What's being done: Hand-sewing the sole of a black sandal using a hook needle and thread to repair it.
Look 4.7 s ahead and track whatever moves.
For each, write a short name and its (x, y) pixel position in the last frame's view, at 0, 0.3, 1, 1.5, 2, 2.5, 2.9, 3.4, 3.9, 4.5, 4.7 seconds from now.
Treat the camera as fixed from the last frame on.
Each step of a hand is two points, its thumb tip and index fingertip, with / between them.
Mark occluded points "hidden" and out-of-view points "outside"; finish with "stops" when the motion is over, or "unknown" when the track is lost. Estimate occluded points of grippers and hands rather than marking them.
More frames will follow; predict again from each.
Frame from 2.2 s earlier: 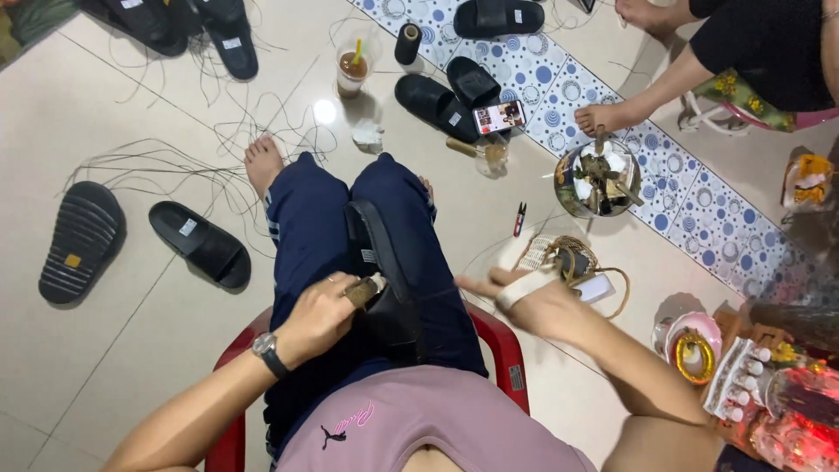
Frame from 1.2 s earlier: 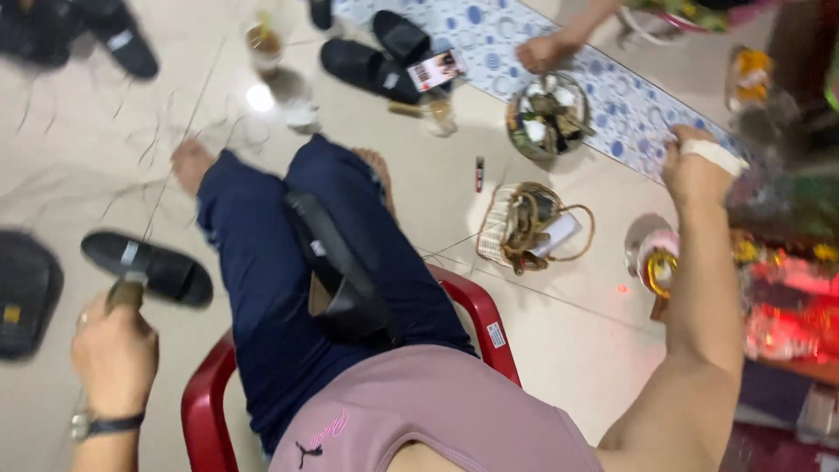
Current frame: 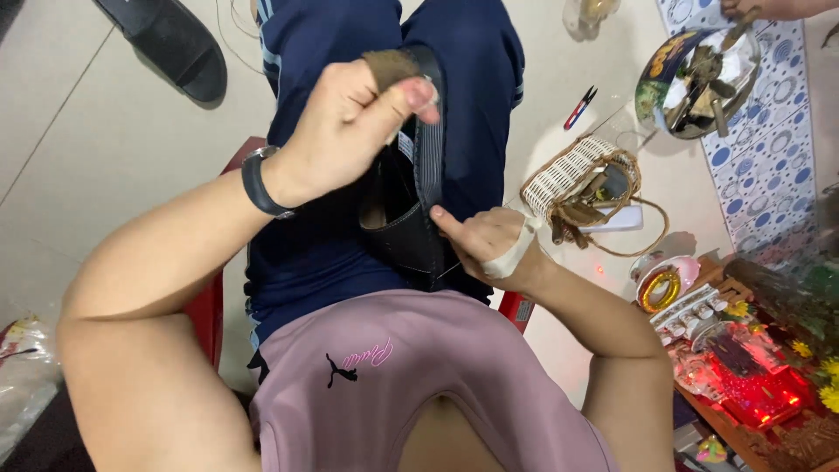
black slide sandal: (413, 170) (416, 163) (417, 161) (415, 160) (413, 155) (412, 162) (410, 160) (410, 160) (418, 166) (424, 157) (426, 154)
hook needle: hidden hidden hidden hidden hidden (453, 221) (471, 225) (496, 231) (472, 242) (457, 221) hidden
black sewing thread: hidden hidden hidden hidden hidden (550, 204) (552, 221) hidden hidden hidden hidden
left hand: (430, 99)/(437, 126) (336, 106)/(328, 116) (440, 255)/(440, 189) (407, 212)/(417, 200) (392, 204)/(399, 207) (334, 198)/(352, 194) (269, 182)/(278, 172) (343, 201)/(344, 184) (388, 131)/(398, 170) (437, 254)/(425, 196) (443, 251)/(429, 193)
right hand: (455, 231)/(435, 208) (474, 239)/(450, 216) (450, 231)/(439, 212) (452, 236)/(443, 220) (534, 234)/(523, 205) (466, 232)/(454, 201) (692, 263)/(696, 247) (470, 240)/(478, 194) (465, 221)/(441, 201) (490, 232)/(454, 210) (480, 237)/(447, 206)

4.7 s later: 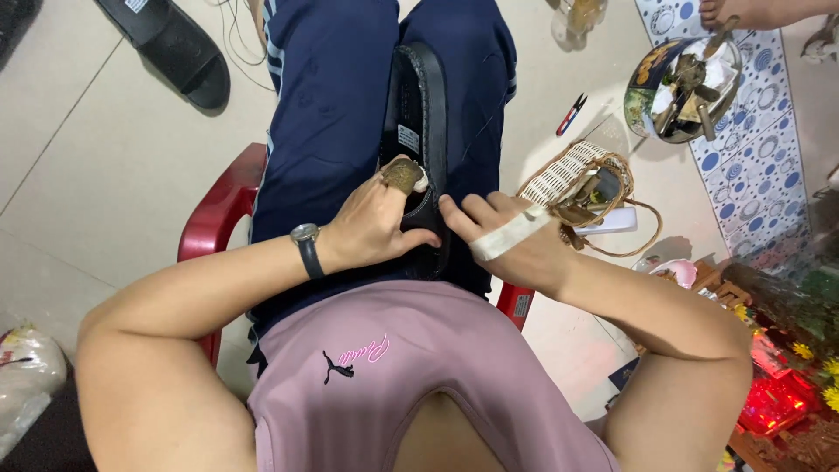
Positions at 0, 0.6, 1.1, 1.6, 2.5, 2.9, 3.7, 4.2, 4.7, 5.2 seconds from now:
black slide sandal: (419, 157) (395, 157) (391, 164) (408, 160) (411, 166) (417, 164) stops
hook needle: hidden hidden hidden hidden hidden (456, 235) (469, 214) (450, 211) hidden hidden
black sewing thread: hidden hidden hidden hidden hidden (584, 128) (549, 115) (545, 105) (554, 116) (562, 124)
left hand: (437, 245)/(422, 188) (368, 215)/(370, 204) (377, 196)/(386, 174) (367, 186)/(403, 165) (280, 178)/(276, 171) (411, 215)/(409, 243) (423, 258)/(415, 180) (432, 243)/(421, 176) (406, 230)/(382, 196) (408, 194)/(412, 172)
right hand: (472, 230)/(440, 201) (461, 218)/(439, 195) (453, 225)/(441, 200) (458, 291)/(434, 272) (684, 166)/(691, 127) (459, 211)/(433, 191) (480, 230)/(464, 201) (479, 225)/(447, 200) (453, 218)/(450, 200) (460, 225)/(453, 201)

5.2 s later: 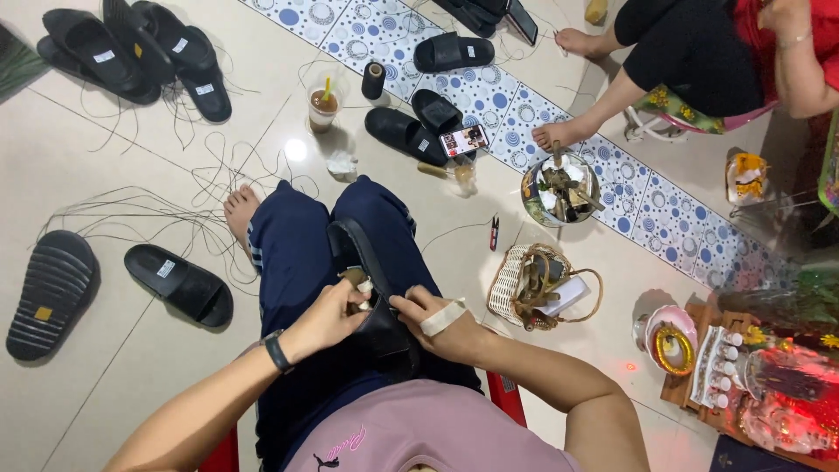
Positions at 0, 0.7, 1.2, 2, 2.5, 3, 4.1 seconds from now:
black slide sandal: (370, 291) (368, 289) (363, 285) (358, 286) (357, 275) (361, 279) (390, 282)
hook needle: hidden hidden hidden (404, 326) (406, 309) (396, 309) hidden
black sewing thread: (448, 233) (434, 228) (423, 224) (420, 239) (418, 250) hidden hidden
left hand: (368, 317)/(365, 300) (350, 309)/(341, 313) (310, 327)/(312, 320) (321, 278)/(337, 285) (389, 344)/(357, 295) (389, 335)/(365, 299) (404, 377)/(358, 293)
right hand: (404, 318)/(391, 302) (404, 330)/(396, 323) (486, 299)/(489, 282) (409, 299)/(375, 297) (424, 306)/(397, 296) (425, 312)/(393, 301) (430, 315)/(429, 310)

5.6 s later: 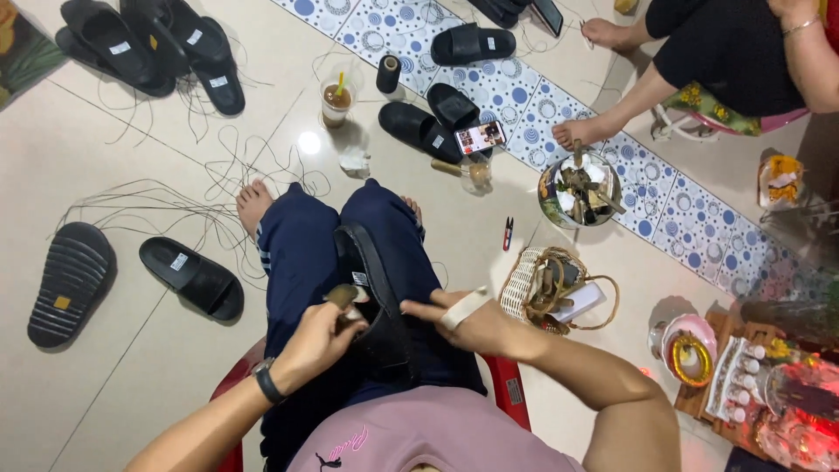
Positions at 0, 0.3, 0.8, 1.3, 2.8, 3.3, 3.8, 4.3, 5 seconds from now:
black slide sandal: (375, 302) (368, 293) (368, 286) (369, 290) (367, 293) (365, 293) (360, 287) (365, 291) (369, 292)
hook needle: hidden (432, 310) (399, 318) hidden hidden hidden hidden (394, 310) hidden
black sewing thread: hidden hidden hidden hidden (453, 270) (451, 268) (459, 278) (455, 275) (477, 312)
left hand: (364, 323)/(358, 314) (333, 327)/(343, 281) (396, 348)/(369, 298) (394, 340)/(365, 283) (361, 319)/(355, 297) (357, 318)/(350, 313) (332, 300)/(352, 282) (362, 305)/(353, 308) (218, 293)/(216, 282)
right hand: (438, 316)/(408, 303) (457, 318)/(426, 299) (428, 317)/(394, 309) (396, 314)/(401, 305) (398, 316)/(391, 305) (435, 316)/(403, 295) (419, 350)/(393, 339) (406, 318)/(399, 309) (634, 224)/(634, 217)

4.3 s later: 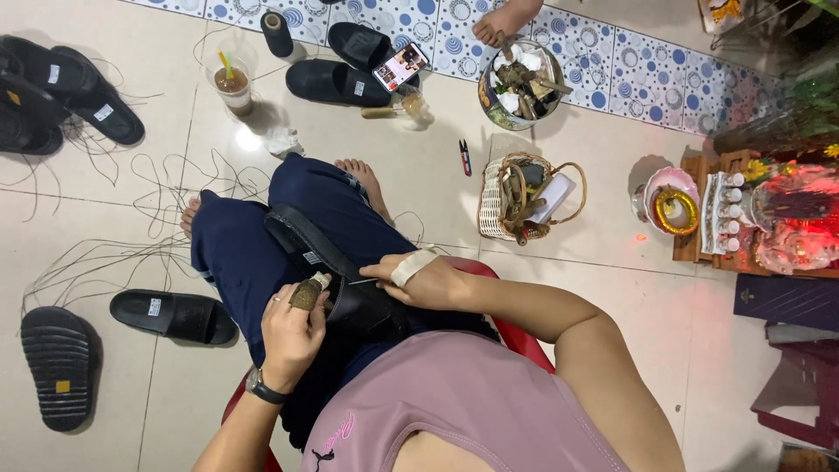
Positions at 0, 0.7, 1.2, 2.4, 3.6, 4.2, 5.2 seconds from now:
hook needle: (367, 281) hidden hidden hidden hidden (416, 153) (364, 281)
black sewing thread: (412, 226) (451, 250) (419, 204) hidden hidden hidden (420, 209)
left hand: (329, 289)/(322, 295) (195, 328)/(186, 319) (325, 300)/(311, 312) (367, 303)/(338, 265) (365, 305)/(335, 263) (365, 306)/(332, 258) (365, 312)/(331, 265)
right hand: (381, 284)/(371, 277) (578, 106)/(577, 98) (388, 295)/(357, 262) (342, 257)/(326, 240) (340, 260)/(322, 245) (396, 124)/(400, 95) (377, 289)/(355, 277)

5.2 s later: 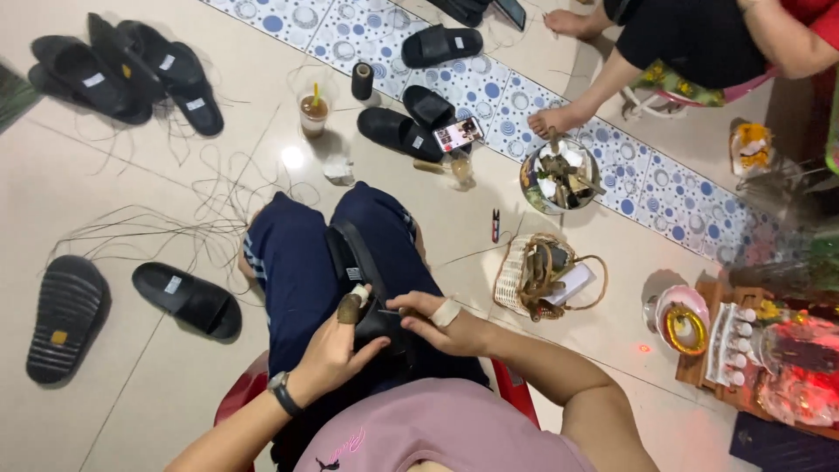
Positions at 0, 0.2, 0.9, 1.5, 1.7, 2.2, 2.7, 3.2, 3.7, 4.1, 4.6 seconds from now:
hook needle: (396, 312) (394, 318) (398, 312) (396, 313) (396, 312) (394, 312) (394, 312) (419, 300) (399, 311) (392, 309) (387, 311)
black sewing thread: (461, 257) (461, 257) (461, 257) (461, 257) (461, 257) (461, 257) (461, 257) (452, 257) (443, 256) stops
left hand: (386, 343)/(368, 289) (388, 342)/(366, 289) (393, 340)/(371, 285) (392, 339)/(370, 284) (392, 339)/(369, 285) (392, 338)/(369, 283) (392, 341)/(370, 283) (391, 340)/(365, 282) (394, 339)/(361, 285) (394, 338)/(363, 282) (363, 337)/(354, 327)
right hand: (405, 323)/(389, 306) (399, 326)/(385, 313) (407, 315)/(391, 305) (404, 312)/(388, 305) (403, 312)/(387, 306) (403, 311)/(387, 305) (403, 311)/(387, 306) (425, 303)/(409, 286) (422, 308)/(396, 304) (417, 309)/(390, 304) (395, 317)/(388, 308)

